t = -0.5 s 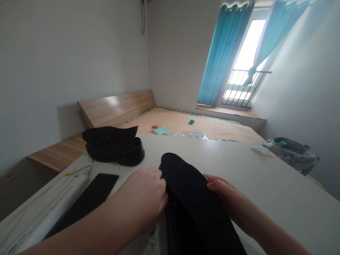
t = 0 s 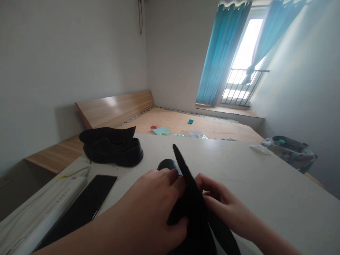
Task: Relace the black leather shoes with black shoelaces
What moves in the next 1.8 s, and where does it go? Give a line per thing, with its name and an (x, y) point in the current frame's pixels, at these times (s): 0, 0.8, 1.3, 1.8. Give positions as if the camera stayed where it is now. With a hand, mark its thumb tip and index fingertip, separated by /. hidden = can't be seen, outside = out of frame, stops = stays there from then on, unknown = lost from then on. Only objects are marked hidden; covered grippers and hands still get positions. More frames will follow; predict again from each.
black insole: (206, 207) (215, 200) (208, 219) (201, 241)
black leather shoe: (190, 223) (187, 220) (184, 214) (183, 220)
left hand: (184, 217)/(192, 196) (172, 184)/(182, 184) (165, 193)/(183, 182) (161, 199)/(183, 175)
right hand: (195, 194)/(200, 198) (207, 190)/(211, 197) unknown

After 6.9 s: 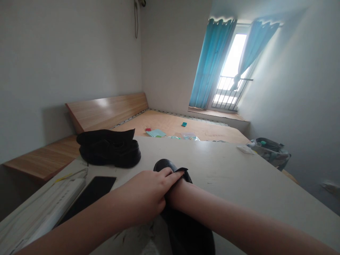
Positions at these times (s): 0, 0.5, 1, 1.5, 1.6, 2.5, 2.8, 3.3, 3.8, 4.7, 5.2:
black leather shoe: (186, 225) (185, 225) (179, 198) (181, 201) (181, 201) (181, 208) (181, 208) (185, 216) (187, 213) (188, 209) (180, 208)
black shoelace: hidden hidden hidden hidden hidden hidden hidden hidden hidden (143, 199) (153, 201)
left hand: (162, 195)/(184, 172) (161, 196)/(184, 173) (161, 195)/(184, 172) (162, 194)/(184, 172) (162, 193)/(184, 172) (162, 193)/(183, 172) (162, 194)/(184, 172) (176, 199)/(183, 183) (178, 200)/(175, 201) (184, 224)/(189, 210) (146, 213)/(154, 188)

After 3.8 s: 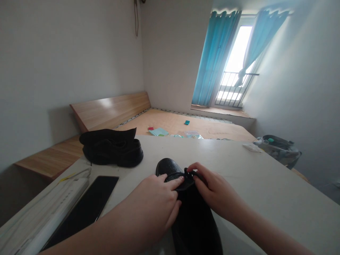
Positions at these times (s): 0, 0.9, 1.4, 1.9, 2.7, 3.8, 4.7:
black leather shoe: (191, 215) (192, 211) (184, 210) (183, 208) (186, 208) stops
black shoelace: hidden (145, 200) (156, 202) (163, 188) (184, 148) (184, 150) (182, 171)
left hand: (181, 202)/(178, 202) (189, 227)/(193, 212) (148, 214)/(157, 189) unknown
right hand: (196, 176)/(189, 174) (190, 186)/(186, 179) (189, 192)/(188, 188) (193, 188)/(196, 203) (190, 154)/(184, 184) (233, 146)/(229, 148) (208, 148)/(205, 154)

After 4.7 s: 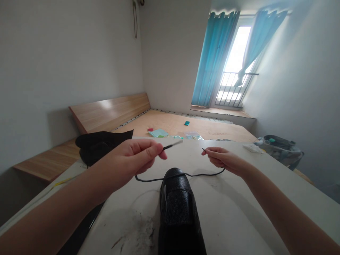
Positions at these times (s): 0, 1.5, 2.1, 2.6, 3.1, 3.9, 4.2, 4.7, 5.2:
black leather shoe: (179, 218) (182, 227) (181, 224) (181, 227) (179, 226) (180, 225) (181, 225) (181, 219) (181, 219)
black shoelace: (178, 176) (191, 175) (191, 175) (191, 176) (191, 175) (190, 178) (199, 198) (197, 189) (195, 193)
left hand: (165, 144)/(155, 161) (191, 202)/(193, 197) (192, 196)/(192, 198) (192, 194)/(192, 197) (190, 200)/(191, 200) (192, 197)/(191, 200) (192, 179)/(189, 183) (187, 172)/(178, 185) (174, 200)/(178, 208)
right hand: (206, 150)/(204, 156) (198, 197)/(199, 194) (199, 200)/(199, 196) (196, 202)/(198, 198) (202, 204)/(200, 199) (193, 197)/(195, 191) (196, 184)/(191, 188) (235, 146)/(232, 161) (168, 163)/(164, 171)

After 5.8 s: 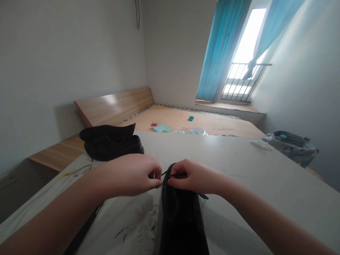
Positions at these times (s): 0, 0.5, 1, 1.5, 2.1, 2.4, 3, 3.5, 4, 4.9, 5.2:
black shoelace: (166, 174) (168, 178) (168, 178) (167, 178) (170, 179) (170, 179) (191, 172) (195, 177) (193, 179) (202, 156) (198, 182)
left hand: (160, 183)/(155, 189) (159, 188)/(157, 197) (155, 189)/(154, 198) (158, 189)/(154, 200) (160, 185)/(156, 194) (159, 185)/(156, 196) (156, 171)/(167, 161) (185, 155)/(188, 151) (181, 155)/(179, 163) (167, 120)/(168, 124) (184, 160)/(187, 153)
right hand: (169, 184)/(174, 188) (172, 183)/(170, 188) (172, 183)/(170, 188) (173, 186)/(170, 189) (175, 188)/(169, 188) (175, 191)/(169, 190) (259, 100)/(264, 110) (178, 153)/(183, 161) (180, 157)/(180, 172) (198, 147)/(210, 163) (202, 177)/(218, 189)

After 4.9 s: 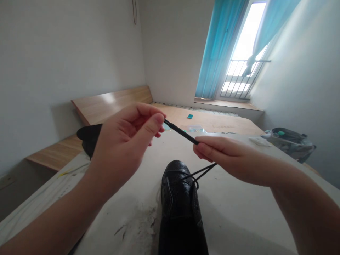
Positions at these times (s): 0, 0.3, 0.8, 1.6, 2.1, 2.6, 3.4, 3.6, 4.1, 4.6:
black shoelace: (199, 152) (196, 178) (174, 176) (194, 153) (193, 150) (182, 180) (181, 183) (181, 184) (181, 184) (177, 184)
left hand: (164, 116)/(164, 120) (182, 157)/(185, 150) unknown
right hand: (195, 143)/(207, 159) (200, 173)/(216, 185) (168, 172)/(186, 199) (194, 126)/(197, 142) (218, 115)/(219, 122) (262, 89)/(257, 100) (206, 190)/(210, 204) (204, 209)/(209, 225) (201, 210)/(216, 220) (200, 201)/(185, 198)

